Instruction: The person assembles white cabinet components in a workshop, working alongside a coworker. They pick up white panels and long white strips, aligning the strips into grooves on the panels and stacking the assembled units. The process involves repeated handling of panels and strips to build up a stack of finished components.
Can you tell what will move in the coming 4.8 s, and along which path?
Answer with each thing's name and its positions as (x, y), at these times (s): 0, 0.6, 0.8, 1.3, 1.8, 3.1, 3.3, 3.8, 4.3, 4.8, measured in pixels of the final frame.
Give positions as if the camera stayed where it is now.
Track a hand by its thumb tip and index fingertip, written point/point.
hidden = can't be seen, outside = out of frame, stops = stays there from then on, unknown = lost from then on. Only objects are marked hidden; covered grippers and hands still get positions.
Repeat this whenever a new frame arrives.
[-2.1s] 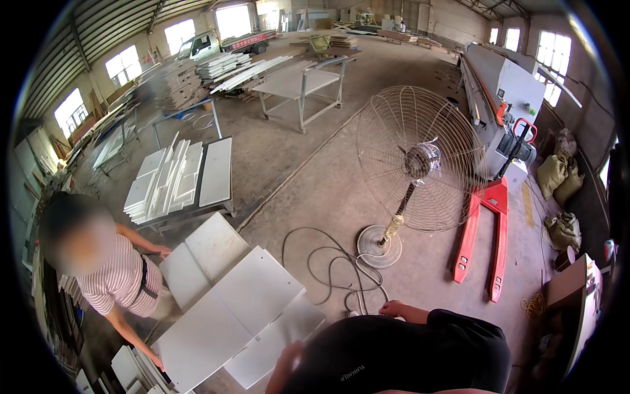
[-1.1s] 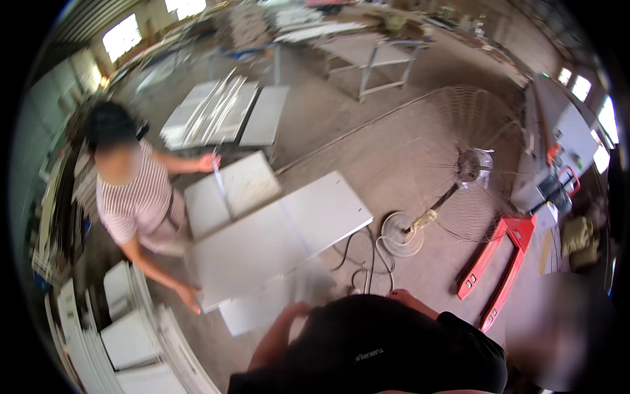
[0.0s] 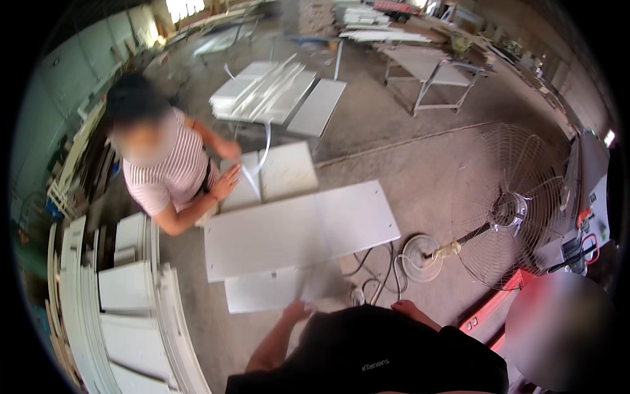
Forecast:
long white panel bundle: (301, 230) (301, 230) (301, 230) (301, 230) (301, 230) (290, 234) (295, 235) (295, 237) (293, 239) (292, 254)
left hand: (312, 311)/(305, 305) (335, 323)/(330, 324) (336, 329)/(331, 329) (328, 336)/(330, 338) (328, 335)/(330, 338) (330, 332)/(330, 332) (340, 343)/(342, 341) (342, 351)/(344, 351) (332, 346)/(332, 346) (276, 281)/(282, 279)
right hand: (391, 307)/(393, 309) (397, 285)/(399, 285) (399, 282)/(402, 284) (392, 275)/(393, 277) (386, 274)/(387, 274) (391, 220)/(394, 226) (389, 217)/(384, 226) (386, 213)/(384, 222) (388, 218)/(389, 231) (396, 258)/(399, 272)

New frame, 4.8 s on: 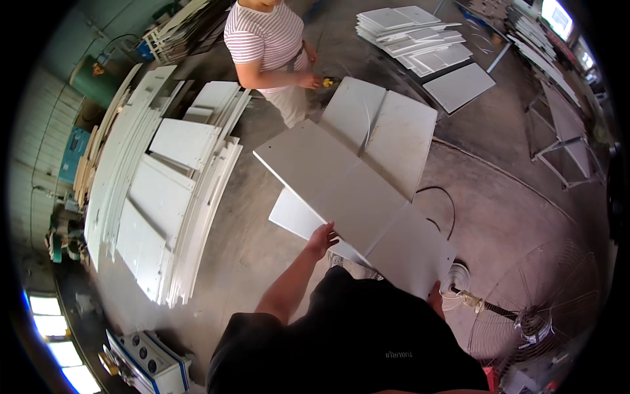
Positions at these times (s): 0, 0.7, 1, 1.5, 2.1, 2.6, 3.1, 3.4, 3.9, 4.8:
long white panel bundle: (359, 205) (328, 223) (281, 218) (241, 193) (200, 159) (180, 146) (184, 137) stops
left hand: (331, 223)/(336, 225) (290, 241)/(297, 238) (235, 265)/(248, 261) (192, 221)/(208, 216) (169, 168)/(176, 168) (171, 162)/(179, 163) (183, 152)/(190, 155) (200, 185)/(199, 188) (190, 211)/(190, 212) (222, 236)/(220, 233)
right hand: (438, 279)/(429, 291) (393, 330)/(383, 329) (372, 339)/(364, 328) (364, 291)/(365, 273) (218, 145)/(225, 147) (194, 130)/(200, 132) (200, 156)/(208, 156) (210, 175)/(215, 177) (222, 219)/(226, 222) (228, 312)/(230, 312)

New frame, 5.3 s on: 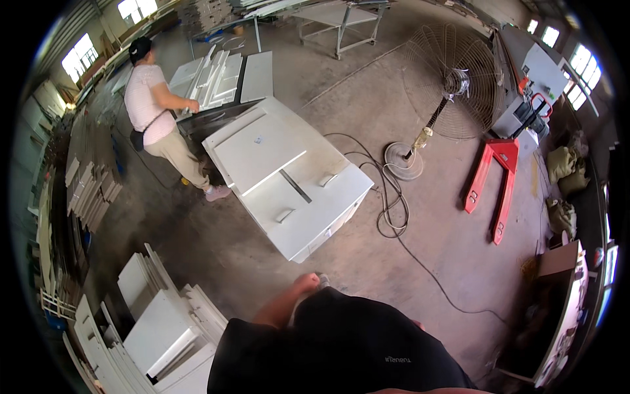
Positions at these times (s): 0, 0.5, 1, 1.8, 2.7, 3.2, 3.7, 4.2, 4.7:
stack of square white panels: (256, 148) (256, 148) (256, 148) (246, 141) (269, 171) (270, 171) stops
left hand: (317, 284)/(318, 284) (306, 260)/(306, 260) (266, 209)/(249, 196) (242, 188)/(228, 179) (269, 232)/(255, 226) (271, 234)/(253, 235) (292, 245)/(276, 248) (314, 256)/(302, 256) (324, 256)/(316, 257)
right hand: (404, 324)/(403, 321) (406, 249)/(406, 252) (325, 160)/(324, 146) (290, 151)/(288, 137) (324, 185)/(318, 173) (324, 186)/(318, 175) (349, 178)/(345, 172) (370, 200)/(369, 198) (370, 198)/(370, 196)

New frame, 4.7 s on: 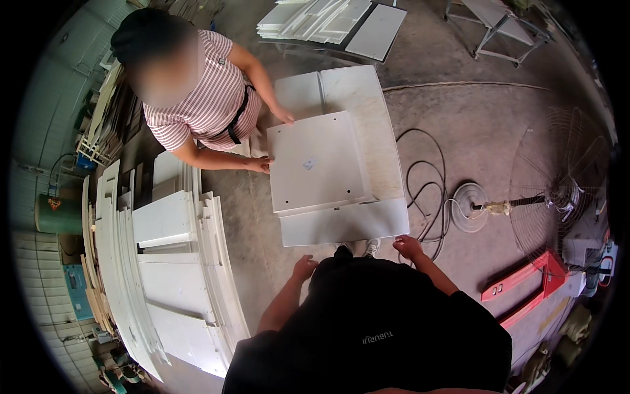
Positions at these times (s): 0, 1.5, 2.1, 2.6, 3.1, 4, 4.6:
left hand: (317, 263)/(311, 257) (319, 250)/(314, 241) (322, 251)/(321, 245) (327, 255)/(323, 244) (350, 263)/(349, 261) (345, 287)/(345, 286) (342, 267)/(341, 266)
right hand: (394, 245)/(398, 240) (402, 263)/(405, 262) (410, 279)/(410, 277) (412, 264)/(411, 263) (428, 258)/(428, 258) (428, 250)/(429, 248) (428, 250)/(429, 249)

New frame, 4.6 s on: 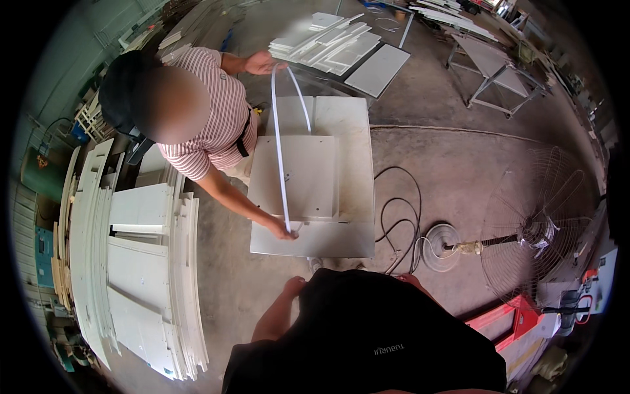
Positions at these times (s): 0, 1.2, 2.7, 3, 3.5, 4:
left hand: (306, 282)/(305, 281) (310, 266)/(307, 259) (304, 284)/(303, 284) (308, 275)/(307, 273) (308, 259)/(304, 257) (315, 267)/(312, 258)
right hand: (394, 279)/(396, 279) (390, 280)/(388, 280) (385, 269)/(384, 269) (384, 270)/(383, 269) (387, 279)/(387, 279) (389, 279)/(391, 278)

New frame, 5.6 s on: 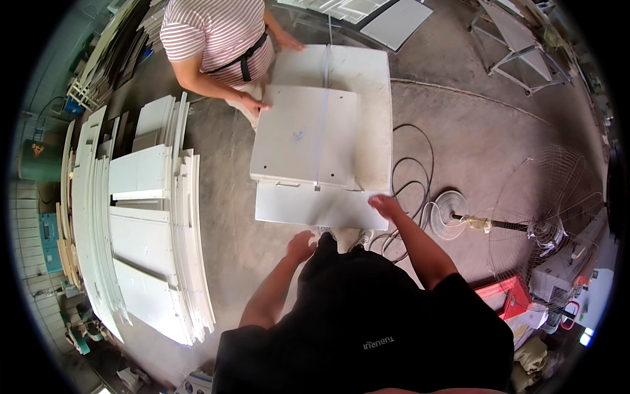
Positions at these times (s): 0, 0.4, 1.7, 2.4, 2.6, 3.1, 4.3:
stack of square white panels: (305, 136) (322, 133) (343, 137) stops
left hand: (316, 243)/(313, 235) (299, 289)/(296, 286) (306, 282)/(304, 278) (307, 281)/(306, 278) (309, 269)/(308, 266) (314, 252)/(312, 251) (306, 249)/(306, 249)
right hand: (370, 203)/(372, 200) (356, 174)/(366, 174) (385, 174)/(390, 165) (386, 189)/(392, 180) (396, 233)/(398, 228) (402, 247)/(401, 248) (396, 238)/(396, 240)

